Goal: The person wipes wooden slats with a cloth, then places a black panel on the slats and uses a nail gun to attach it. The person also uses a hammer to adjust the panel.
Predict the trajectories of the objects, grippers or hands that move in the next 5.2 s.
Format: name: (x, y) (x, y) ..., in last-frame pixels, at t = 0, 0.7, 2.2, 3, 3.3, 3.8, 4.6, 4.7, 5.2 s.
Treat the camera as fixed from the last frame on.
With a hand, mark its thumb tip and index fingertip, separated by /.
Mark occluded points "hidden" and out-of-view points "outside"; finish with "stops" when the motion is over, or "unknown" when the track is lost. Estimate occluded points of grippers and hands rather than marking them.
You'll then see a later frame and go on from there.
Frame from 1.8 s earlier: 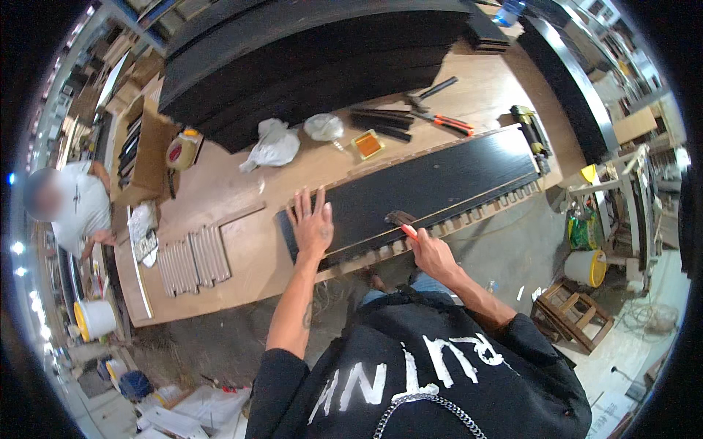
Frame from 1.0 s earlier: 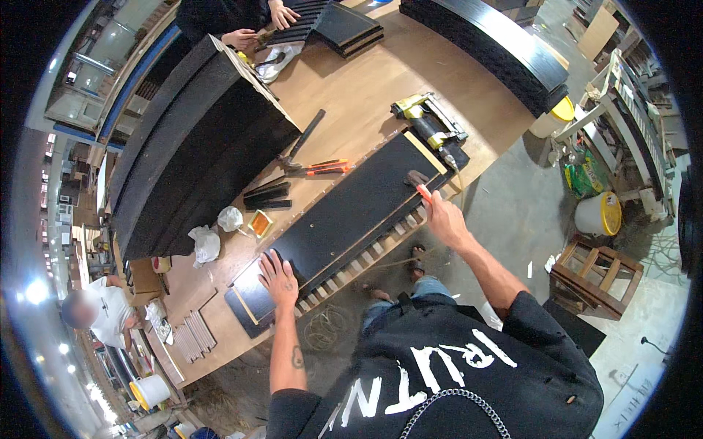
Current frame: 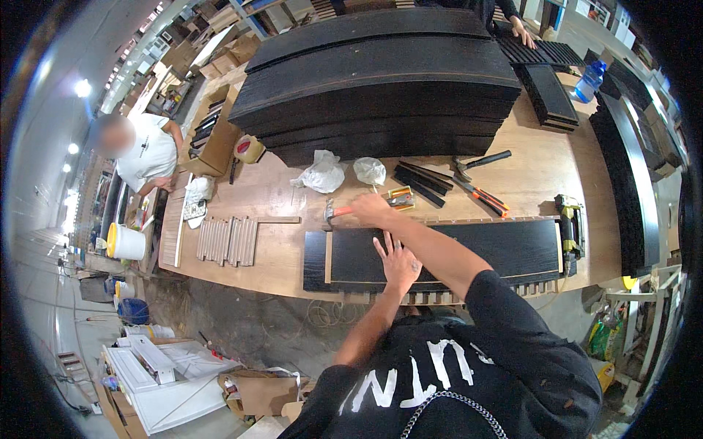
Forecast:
yellow pneumatic nail gun: (569, 227) (569, 227) (564, 213) (615, 256) (612, 254) (592, 264) (550, 278) (550, 271) (550, 252)
orange strip of nails: hidden hidden hidden hidden hidden hidden (440, 185) (455, 188) (397, 179)
left hand: (419, 255)/(407, 231) (429, 243)/(420, 224) (464, 223)/(451, 217) (560, 314)/(556, 299) (522, 370)/(512, 360) (404, 222)/(400, 218) (439, 183)/(431, 186) (456, 185)/(447, 188) (397, 184)/(394, 186)
right hand: (359, 214)/(356, 208) (525, 255)/(538, 241) (558, 209)/(572, 205) (614, 232)/(597, 229) (611, 234)/(595, 230) (620, 252)/(610, 270) (589, 281)/(572, 274) (587, 270)/(567, 262) (578, 256)/(556, 249)

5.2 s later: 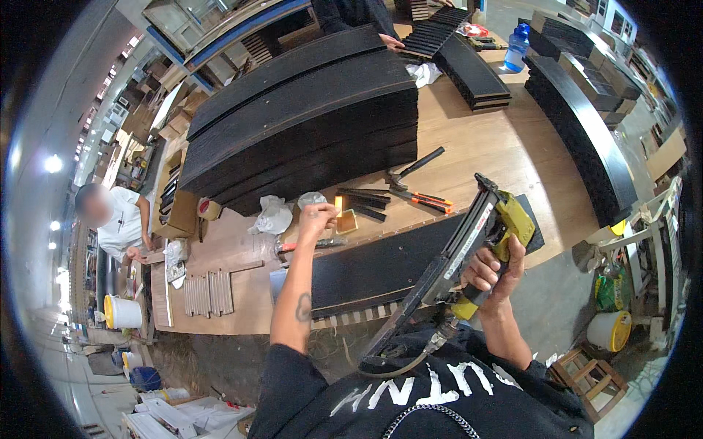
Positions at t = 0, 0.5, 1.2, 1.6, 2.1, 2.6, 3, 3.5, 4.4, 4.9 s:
yellow pneumatic nail gun: (481, 239) (467, 232) (468, 240) (465, 243) (457, 238) (484, 222) (476, 232) (484, 232) (503, 206) (516, 206)
orange strip of nails: (338, 205) (405, 245) (442, 256) (434, 255) (414, 226) (445, 190) (441, 206) (447, 208) (444, 190) (454, 189)
left hand: (339, 209)/(338, 212) (399, 252)/(399, 257) (441, 267)/(430, 273) (439, 262)/(414, 272) (355, 242)/(394, 241) (403, 345)/(341, 274) (234, 339)/(274, 266) (233, 331)/(282, 267) (455, 259)/(408, 221) (486, 286)/(410, 193)
right hand: (518, 233)/(486, 234) (503, 224)/(471, 240) (502, 240)/(464, 242) (500, 246)/(458, 243) (497, 240)/(450, 237) (528, 234)/(477, 205) (523, 255)/(468, 235) (531, 259)/(463, 244) (544, 234)/(488, 197) (552, 237)/(495, 196)

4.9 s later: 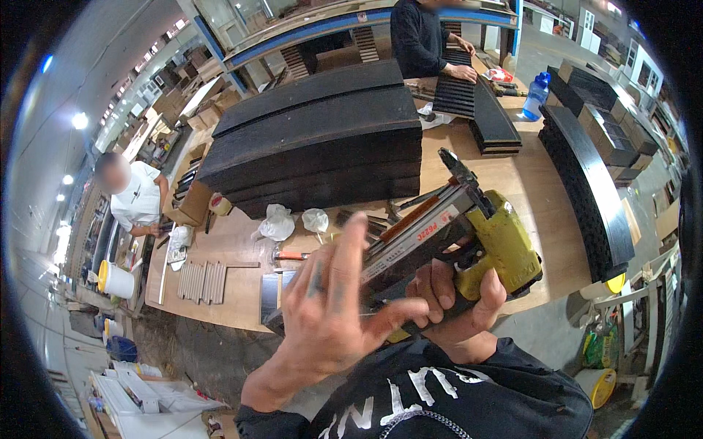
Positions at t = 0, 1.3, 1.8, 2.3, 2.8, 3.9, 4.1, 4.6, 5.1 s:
yellow pneumatic nail gun: (459, 239) (453, 246) (463, 277) (518, 268) (512, 254) (503, 252) (503, 251) (498, 250) (489, 249)
left hand: (419, 305)/(360, 215) (185, 321)/(214, 253) (313, 258)/(356, 246) (465, 269)/(464, 249) (468, 276)/(472, 254) (470, 275)/(473, 253) (470, 275)/(472, 253) (435, 276)/(436, 256) (412, 281)/(418, 263)
right hand: (499, 274)/(447, 230) (492, 279)/(445, 241) (462, 312)/(473, 257) (512, 270)/(517, 248) (510, 259)/(508, 241) (501, 258)/(500, 241) (500, 258)/(499, 241) (493, 255)/(495, 240) (483, 256)/(487, 241)

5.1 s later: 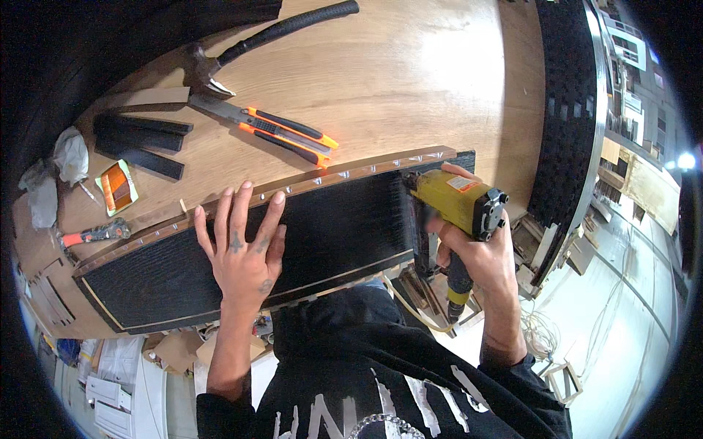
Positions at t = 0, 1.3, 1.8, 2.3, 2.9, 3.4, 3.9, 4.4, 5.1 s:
yellow pneumatic nail gun: (451, 209) (407, 221) (369, 234) (379, 233) (357, 240) (335, 246) (317, 253) (285, 259) (210, 277)
left hand: (274, 228)/(282, 197) (281, 228)/(288, 197) (284, 232)/(284, 201) (284, 233)/(283, 203) (285, 235)/(281, 204) (231, 244)/(211, 212) (186, 255)/(164, 229) (186, 254)/(165, 228) (192, 258)/(177, 235)
right hand: (438, 228)/(444, 174) (400, 245)/(398, 179) (357, 261)/(360, 193) (364, 249)/(376, 187) (340, 259)/(349, 193) (317, 266)/(327, 198) (301, 283)/(314, 204) (274, 289)/(281, 209) (201, 300)/(208, 227)

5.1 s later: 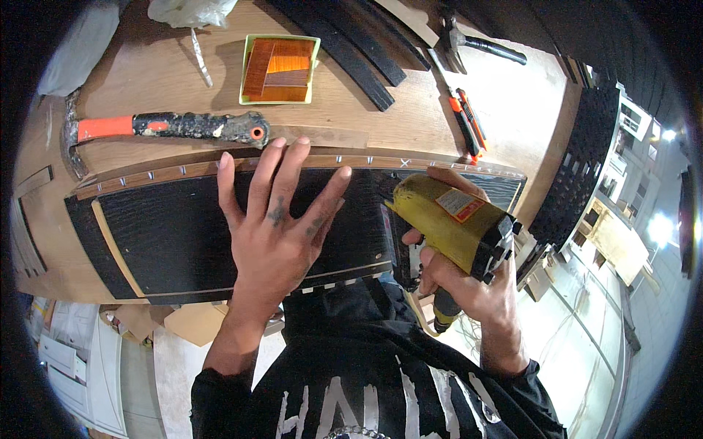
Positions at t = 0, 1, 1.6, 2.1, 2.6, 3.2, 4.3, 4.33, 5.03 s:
yellow pneumatic nail gun: (446, 226) (417, 229) (383, 232) (358, 234) (346, 235) (306, 232) (257, 236) (256, 237) (194, 241)
left hand: (325, 205)/(350, 170) (311, 213)/(295, 160) (155, 253)/(122, 238) (162, 251)/(121, 235) (162, 249)/(121, 234) (162, 252)/(121, 237) (174, 252)/(125, 237) stops
right hand: (429, 251)/(434, 176) (397, 261)/(403, 184) (364, 273)/(371, 177) (337, 280)/(342, 177) (324, 272)/(330, 170) (306, 280)/(286, 158) (264, 289)/(238, 171) (261, 290)/(237, 174) (224, 292)/(168, 174)

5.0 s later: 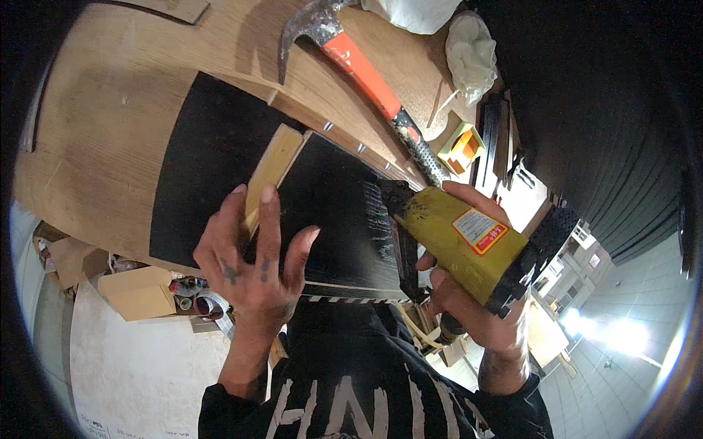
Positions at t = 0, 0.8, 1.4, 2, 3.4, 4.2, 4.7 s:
yellow pneumatic nail gun: (458, 243) (452, 219) (433, 194) (506, 321) (480, 304) stops
left hand: (313, 233)/(273, 189) (318, 233)/(286, 188) (318, 224)/(285, 182) (359, 192)/(354, 152) (452, 284)/(444, 284) stops
right hand: (447, 279)/(452, 191) (434, 275)/(434, 162) (413, 241)/(410, 128) (498, 334)/(512, 295) (478, 310)/(477, 292) stops

